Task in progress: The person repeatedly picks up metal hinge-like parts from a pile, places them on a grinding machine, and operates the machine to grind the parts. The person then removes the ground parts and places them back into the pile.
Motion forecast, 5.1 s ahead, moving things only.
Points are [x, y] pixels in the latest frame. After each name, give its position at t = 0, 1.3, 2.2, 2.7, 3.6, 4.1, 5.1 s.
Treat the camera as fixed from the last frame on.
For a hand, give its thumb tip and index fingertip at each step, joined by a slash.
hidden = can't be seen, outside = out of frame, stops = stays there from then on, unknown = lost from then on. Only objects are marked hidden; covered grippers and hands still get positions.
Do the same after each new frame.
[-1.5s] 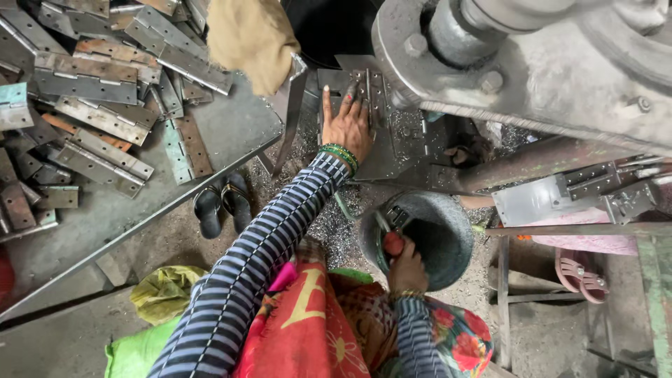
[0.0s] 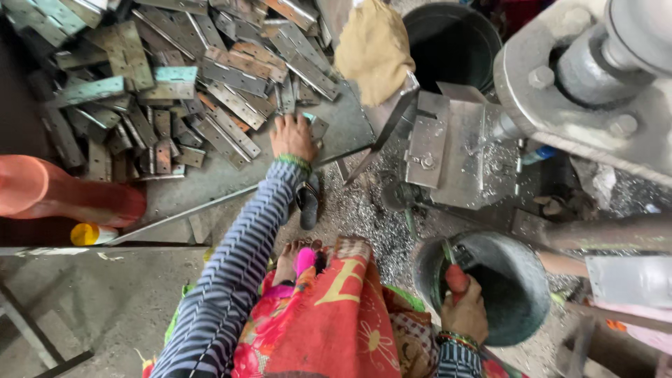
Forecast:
teal and brown steel hinge: [309, 130] [291, 122] [292, 146] [277, 132] [450, 165] [452, 164] [451, 139]
left hand: [318, 146]/[300, 116] [300, 127]/[270, 108] [300, 132]/[300, 98] [272, 138]/[284, 119] [451, 199]/[447, 162] [451, 198]/[446, 168] [456, 171]/[450, 140]
right hand: [449, 296]/[471, 276] [449, 291]/[472, 273] [447, 291]/[470, 272] [449, 288]/[470, 270] [451, 280]/[479, 270] [449, 290]/[474, 271] [438, 289]/[463, 271]

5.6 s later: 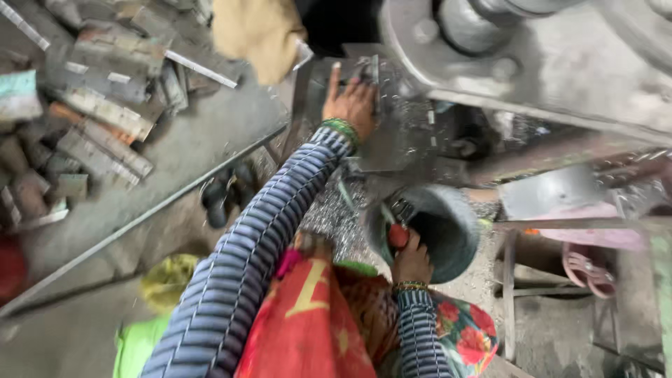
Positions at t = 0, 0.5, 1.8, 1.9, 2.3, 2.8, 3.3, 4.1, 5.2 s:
red-handled machine lever: [398, 236] [395, 236] [406, 233] [406, 232] [401, 234] [400, 233] [410, 228] [398, 234] [397, 234]
teal and brown steel hinge: [366, 82] [371, 86] [389, 148] [387, 151] [379, 132] [378, 131] [374, 116] [374, 111] [370, 78]
left hand: [378, 112]/[375, 79] [364, 106]/[372, 86] [393, 191]/[393, 156] [393, 188]/[386, 150] [389, 169]/[374, 125] [385, 175]/[372, 131] [382, 153]/[372, 119] [374, 147]/[372, 114] [365, 103]/[371, 80]
right hand: [395, 250]/[410, 229] [396, 250]/[411, 226] [404, 250]/[421, 228] [403, 250]/[421, 227] [397, 252]/[416, 229] [403, 249]/[420, 227] [410, 250]/[425, 227] [394, 250]/[410, 228] [393, 254]/[408, 230]

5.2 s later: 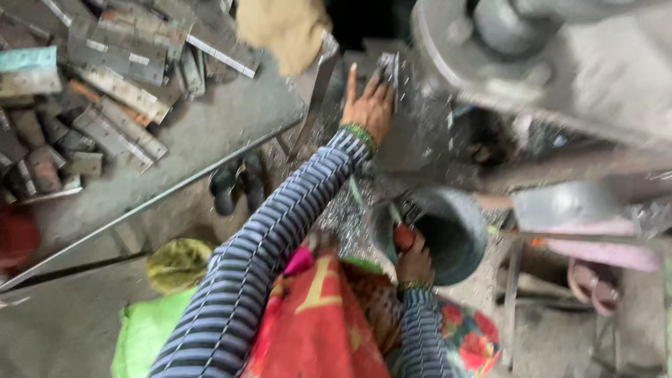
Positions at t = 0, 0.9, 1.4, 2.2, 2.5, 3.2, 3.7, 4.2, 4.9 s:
red-handled machine lever: [403, 237] [411, 233] [412, 234] [411, 235] [410, 236] [412, 238] [411, 237] [425, 230] [418, 236]
gray steel hinge: [118, 53] [118, 53] [166, 64] [238, 109] [249, 116] [239, 95] [388, 137] [402, 141] [401, 132]
left hand: [383, 106]/[390, 84] [201, 90]/[204, 76] [160, 79]/[121, 27] [235, 102]/[218, 73] [246, 116]/[242, 93] [222, 83]/[220, 77] [372, 168]/[397, 140] [405, 178]/[396, 135] [403, 168]/[395, 130]
right hand: [398, 257]/[415, 234] [406, 252]/[426, 228] [406, 252]/[425, 229] [406, 253]/[425, 229] [406, 253]/[424, 231] [408, 254]/[426, 232] [411, 251]/[427, 233] [423, 248]/[444, 235] [412, 249]/[435, 233]

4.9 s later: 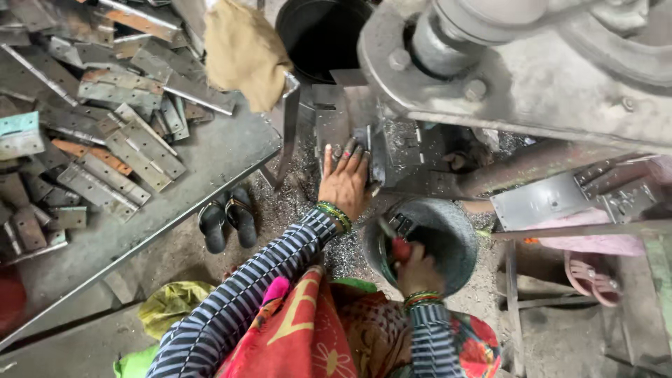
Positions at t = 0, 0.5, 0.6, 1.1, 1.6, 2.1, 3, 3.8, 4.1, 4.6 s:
gray steel hinge: [368, 154] [366, 156] [367, 155] [365, 149] [364, 144] [363, 135] [358, 106] [377, 167] [371, 163] [369, 158]
left hand: [375, 187]/[362, 153] [370, 189]/[362, 156] [368, 191]/[363, 157] [376, 179]/[361, 145] [371, 174]/[359, 142] [373, 166]/[361, 136] [355, 132]/[359, 102] [375, 177]/[379, 167] [386, 198]/[389, 181] [384, 189]/[363, 150]

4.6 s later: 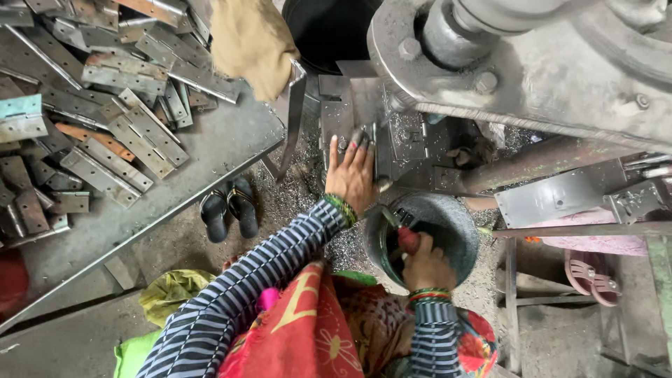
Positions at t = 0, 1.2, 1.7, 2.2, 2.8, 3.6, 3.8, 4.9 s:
red-handled machine lever: [407, 240] [397, 246] [404, 242] [409, 239] [410, 240] [403, 244] [397, 245] [394, 244]
gray steel hinge: [374, 152] [370, 133] [370, 118] [370, 105] [365, 98] [366, 70] hidden hidden
pale brassy steel hinge: [147, 133] [147, 133] [147, 133] [147, 133] [147, 133] [147, 133] [147, 133] [155, 163]
left hand: [388, 183]/[368, 144] [366, 168]/[363, 135] [371, 148]/[369, 118] [360, 130]/[366, 106] [357, 150]/[357, 137] [372, 143]/[372, 111] [357, 156]/[358, 131] [164, 165]/[158, 150]
right hand: [406, 260]/[423, 239] [396, 262]/[412, 244] [406, 263]/[421, 242] [412, 260]/[425, 235] [415, 261]/[429, 232] [402, 264]/[418, 241] [394, 261]/[404, 238] [392, 263]/[406, 241]

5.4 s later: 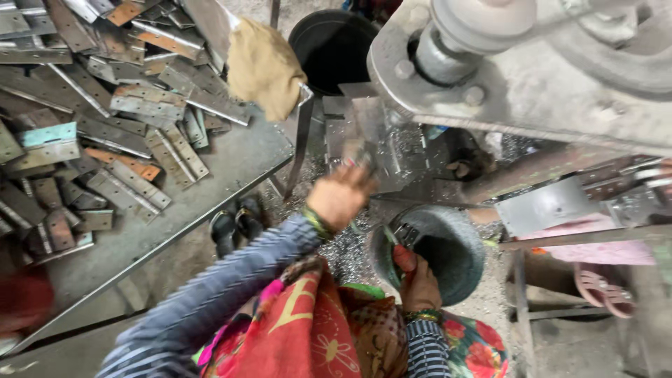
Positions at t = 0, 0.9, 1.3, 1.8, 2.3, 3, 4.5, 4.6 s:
pale brassy steel hinge: [359, 163] [360, 169] [379, 162] [377, 163] [372, 148] [374, 129] [386, 146] [384, 149]
left hand: [352, 195]/[372, 175] [374, 204]/[372, 171] [394, 189]/[375, 149] [385, 196]/[372, 159] [379, 180]/[367, 145] [384, 164]/[372, 132] [379, 174]/[381, 149] [390, 178]/[382, 150]

